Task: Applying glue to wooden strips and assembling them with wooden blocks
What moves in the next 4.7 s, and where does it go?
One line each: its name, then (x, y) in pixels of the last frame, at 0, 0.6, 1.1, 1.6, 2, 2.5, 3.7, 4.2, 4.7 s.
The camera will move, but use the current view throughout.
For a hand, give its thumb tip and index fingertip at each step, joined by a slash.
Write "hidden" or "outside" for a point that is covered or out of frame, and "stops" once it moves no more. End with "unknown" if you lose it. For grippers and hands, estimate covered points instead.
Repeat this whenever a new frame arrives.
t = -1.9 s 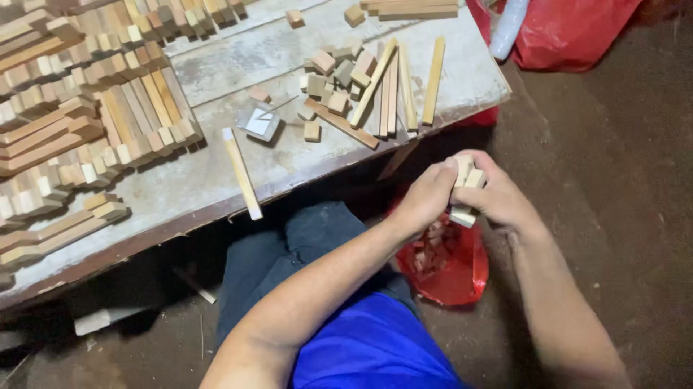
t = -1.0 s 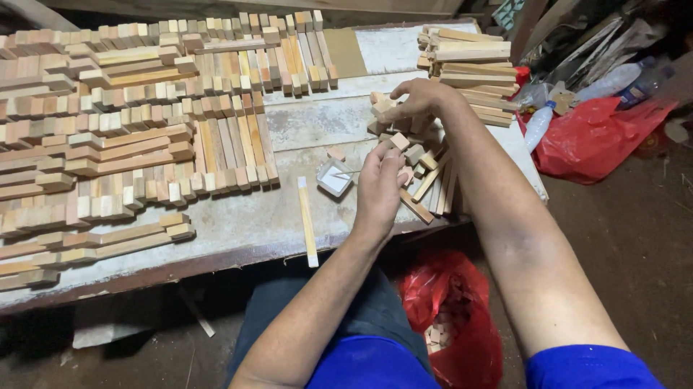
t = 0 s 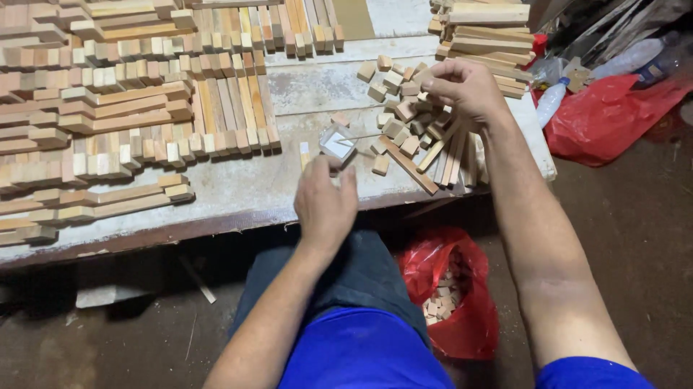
long pale wooden strip: (305, 158) (298, 179) (324, 226) (320, 245) (321, 256) (335, 256) (334, 243) (334, 238) (344, 206)
small tan wooden block: (427, 80) (430, 125) (365, 182) (353, 192) (360, 202) (354, 194) (335, 175) (336, 172) (379, 149)
left hand: (349, 171)/(340, 168) (305, 173)/(287, 171) (330, 190)/(337, 184) (341, 195)/(351, 200) (346, 205)/(359, 214) (342, 196)/(362, 203) (326, 185)/(342, 186) (328, 182)/(343, 184) (337, 225)/(343, 181)
right hand: (426, 85)/(428, 77) (437, 127)/(434, 115) (367, 182)/(373, 169) (357, 192)/(362, 178) (368, 201)/(350, 192) (356, 184)/(355, 193) (332, 172)/(333, 183) (333, 169)/(337, 185) (382, 138)/(388, 153)

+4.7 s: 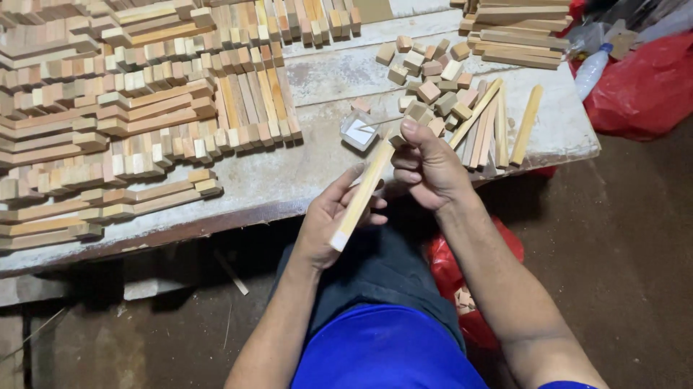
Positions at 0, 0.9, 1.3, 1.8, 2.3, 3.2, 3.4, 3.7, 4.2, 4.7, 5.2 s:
long pale wooden strip: (363, 194) (332, 187) (338, 196) (357, 220) (354, 230) (357, 238) (358, 239) (358, 240) (357, 238) (358, 230) (361, 220)
small tan wooden block: (396, 134) (355, 240) (358, 247) (370, 278) (365, 290) (360, 298) (362, 298) (364, 299) (363, 299) (366, 287) (369, 277)
small tan wooden block: hidden (410, 66) (396, 55) (367, 170) (367, 173) (365, 175) (365, 175) (361, 176) (358, 175) (355, 167) (354, 159)
left hand: (357, 214)/(362, 170) (321, 163)/(335, 152) (323, 160)/(339, 154) (350, 171)/(369, 175) (353, 175)/(369, 186) (354, 181)/(372, 184) (354, 182)/(372, 183) (353, 179)/(372, 179) (349, 179)/(364, 183) (347, 176)/(363, 165) (350, 182)/(378, 175)
right hand: (398, 122)/(406, 138) (405, 71)/(406, 64) (393, 53)/(396, 60) (377, 160)/(381, 160) (369, 165)/(379, 169) (362, 172)/(367, 185) (361, 174)/(366, 185) (356, 174)/(362, 184) (346, 178)/(353, 188) (350, 161)/(355, 173) (349, 149)/(355, 164)

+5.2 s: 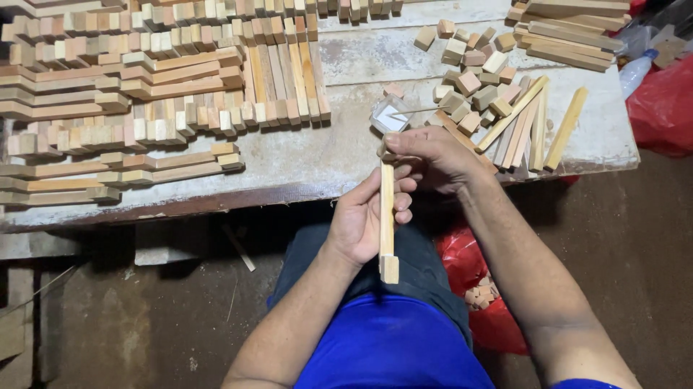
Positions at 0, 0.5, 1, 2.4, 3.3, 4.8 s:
long pale wooden strip: (387, 212) (384, 206) (391, 215) (314, 152) (174, 185) (184, 186)
small tan wooden block: (390, 270) (388, 265) (395, 274) hidden hidden (231, 175)
small tan wooden block: (388, 148) (388, 141) (394, 150) (273, 128) (137, 193) (134, 191)
left hand: (379, 171)/(409, 167) (376, 166)/(405, 163) (385, 155)/(406, 159) (298, 155)/(308, 138) (164, 209)/(166, 198) (432, 172)/(435, 163)
right hand: (385, 138)/(387, 153) (395, 125)/(387, 143) (389, 140)/(394, 155) (328, 172)/(334, 156) (197, 180)/(215, 174) (501, 135)/(504, 147)

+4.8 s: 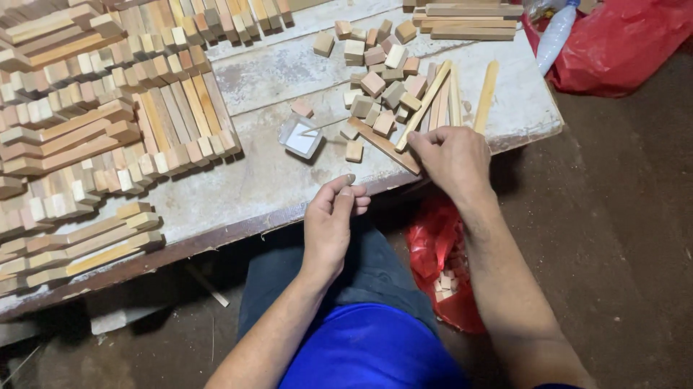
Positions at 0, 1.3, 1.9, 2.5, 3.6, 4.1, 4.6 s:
long pale wooden strip: (455, 99) (290, 206) (286, 206) (300, 208) (281, 184) (282, 183) (276, 192)
thin glue applicator stick: (324, 125) (320, 128) (301, 137) (301, 157) (294, 243) (305, 247) (309, 133)
left hand: (347, 190)/(353, 177) (266, 194)/(281, 184) (252, 196)/(270, 185) (269, 195)/(289, 185) (238, 177)/(266, 162) (239, 177)/(267, 162) (238, 181)/(261, 169)
right hand: (412, 136)/(419, 146) (329, 140)/(319, 121) (311, 139)/(315, 142) (322, 147)/(327, 158) (311, 235)/(308, 234) (326, 245)/(320, 239) (326, 136)/(328, 131)

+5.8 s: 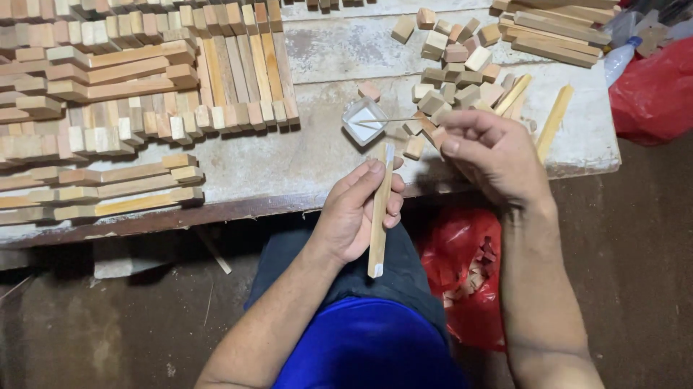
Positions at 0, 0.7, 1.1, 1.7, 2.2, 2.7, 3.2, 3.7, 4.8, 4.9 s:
long pale wooden strip: (381, 211) (367, 232) (363, 249) (367, 262) (371, 264) (377, 256) (374, 252) (389, 218) (363, 225) (365, 232)
small pinkish wooden block: (441, 138) (402, 184) (396, 195) (401, 201) (399, 203) (387, 189) (383, 184) (430, 154) (375, 288) (376, 296)
small pale wooden block: hidden hidden hidden hidden hidden hidden hidden hidden (446, 160) (424, 171)
left hand: (381, 166)/(399, 161) (374, 189)/(387, 184) (382, 198)/(396, 198) (383, 207)/(400, 214) (388, 206)/(394, 219) (376, 184)/(399, 200) (374, 191)/(398, 201) (384, 219)/(380, 182) (357, 180)/(378, 169) (360, 183)/(382, 177)
right hand: (442, 142)/(446, 115) (410, 190)/(416, 171) (402, 195)/(407, 178) (416, 198)/(387, 189) (404, 203)/(382, 196) (387, 176)/(384, 186) (384, 172)/(381, 183) (437, 136)/(434, 164) (444, 184)/(457, 142) (419, 192)/(432, 147)

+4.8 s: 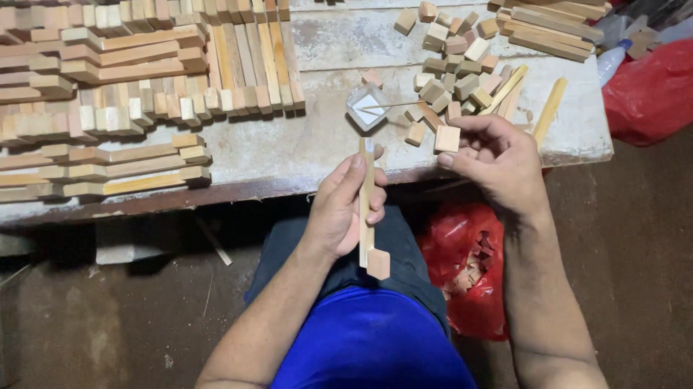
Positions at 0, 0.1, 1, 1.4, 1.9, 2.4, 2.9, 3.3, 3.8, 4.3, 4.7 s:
long pale wooden strip: (366, 203) (368, 210) (363, 234) (362, 235) (370, 237) (368, 232) (367, 226) (337, 209) (315, 153) (317, 52) (309, 50)
small pinkish wooden block: (378, 264) (378, 271) (362, 296) (361, 297) (371, 297) (368, 292) (368, 287) (367, 256) (358, 198) (338, 90) (326, 96)
small pale wooden block: (447, 139) (426, 147) (392, 173) (390, 172) (390, 168) (382, 160) (378, 158) (321, 142) (284, 84) outside outside
left hand: (361, 158)/(381, 150) (364, 161)/(385, 158) (378, 173)/(393, 188) (375, 173)/(390, 188) (377, 171)/(392, 185) (369, 167)/(389, 174) (367, 168)/(384, 172) (325, 165)/(339, 155) (284, 138)/(290, 112) (264, 99)/(260, 83) (261, 91)/(256, 77)
right hand: (444, 162)/(458, 123) (421, 168)/(434, 124) (399, 172)/(378, 161) (397, 174)/(378, 168) (390, 169)/(381, 175) (376, 158)/(384, 175) (375, 157)/(382, 172) (361, 163)/(366, 151) (312, 163)/(325, 159) (322, 59)/(337, 56) (308, 62)/(327, 57)

